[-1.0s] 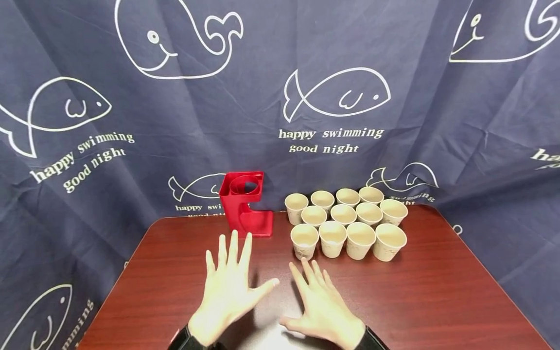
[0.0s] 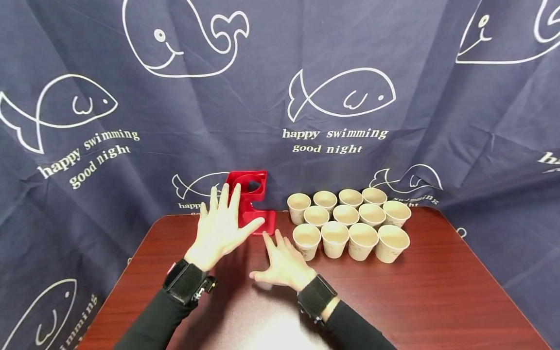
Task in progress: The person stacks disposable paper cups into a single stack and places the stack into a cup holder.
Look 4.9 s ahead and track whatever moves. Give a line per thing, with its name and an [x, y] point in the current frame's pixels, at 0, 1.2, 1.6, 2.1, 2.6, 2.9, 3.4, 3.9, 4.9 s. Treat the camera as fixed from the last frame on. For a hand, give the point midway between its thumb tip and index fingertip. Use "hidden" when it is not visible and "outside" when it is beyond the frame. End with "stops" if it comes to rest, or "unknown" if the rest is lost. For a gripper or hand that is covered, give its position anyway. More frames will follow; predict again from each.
red plastic cup holder: [248, 202] [249, 203] [249, 203] [249, 208] [247, 220] [245, 228] [246, 241] [256, 247] [257, 250]
left hand: [245, 203] [227, 188] [226, 196] [224, 203] [223, 217] [220, 227] [223, 243] [234, 252] [236, 256]
right hand: [255, 255] [259, 238] [261, 239] [263, 249] [266, 251] [265, 261] [269, 276] [278, 284] [281, 288]

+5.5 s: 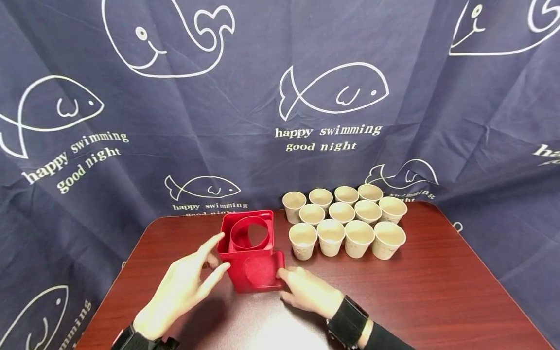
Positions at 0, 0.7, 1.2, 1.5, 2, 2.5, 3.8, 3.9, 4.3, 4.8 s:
left hand: [222, 255] [228, 308] [266, 322] [282, 316] [295, 308] [294, 309] [301, 289] [300, 283] [299, 257] [299, 243]
right hand: [278, 291] [309, 303] [316, 304] [317, 299] [317, 295] [318, 295] [334, 281] [336, 279] [340, 272] [348, 259]

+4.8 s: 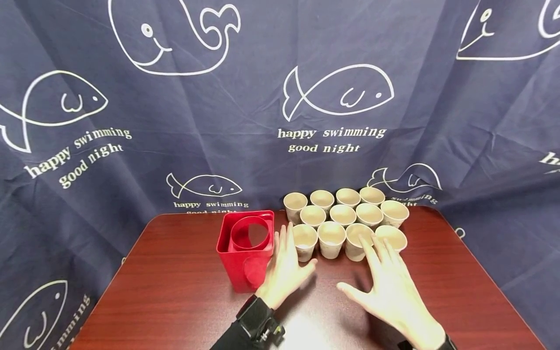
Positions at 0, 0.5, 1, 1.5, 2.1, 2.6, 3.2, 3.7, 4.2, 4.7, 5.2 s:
beige paper cup: [304, 241] [304, 240] [303, 242] [301, 253] [298, 274] [289, 292] [283, 298] [286, 303] stops
left hand: [300, 244] [300, 236] [302, 244] [302, 257] [298, 279] [291, 294] [285, 303] [287, 309] stops
right hand: [349, 262] [355, 259] [357, 260] [354, 265] [352, 275] [334, 285] [328, 287] [332, 289] [336, 284] [375, 251] [393, 229]

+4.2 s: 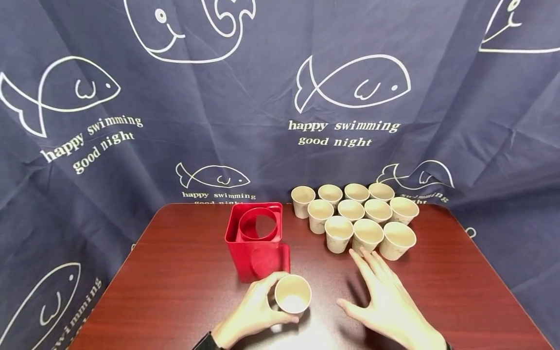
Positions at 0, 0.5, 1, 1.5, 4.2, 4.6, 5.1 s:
beige paper cup: [292, 296] [294, 298] [295, 298] [294, 298] [295, 299] [293, 305] [291, 307]
beige paper cup: [397, 240] [397, 240] [397, 240] [397, 238] [317, 263] [304, 273] [298, 279]
right hand: [343, 279] [383, 248] [402, 226] [398, 232] [307, 267] [295, 279] [287, 288]

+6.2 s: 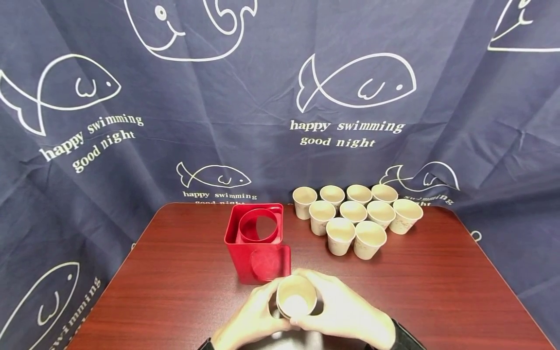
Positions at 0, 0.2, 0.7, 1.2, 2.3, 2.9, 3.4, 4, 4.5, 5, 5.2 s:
right hand: [286, 307] [287, 307] [286, 309] [284, 309] [340, 287] [363, 274] [373, 257] [373, 242] [369, 237] [366, 232] [366, 234]

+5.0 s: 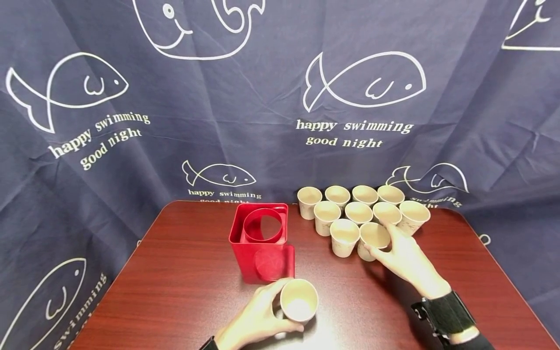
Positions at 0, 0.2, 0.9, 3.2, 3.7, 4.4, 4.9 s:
beige paper cup: [374, 239] [373, 240] [375, 246] [316, 265] [300, 274] [296, 278] [297, 286]
right hand: [372, 234] [372, 235] [374, 244] [312, 266] [293, 276] [289, 282] [290, 295]

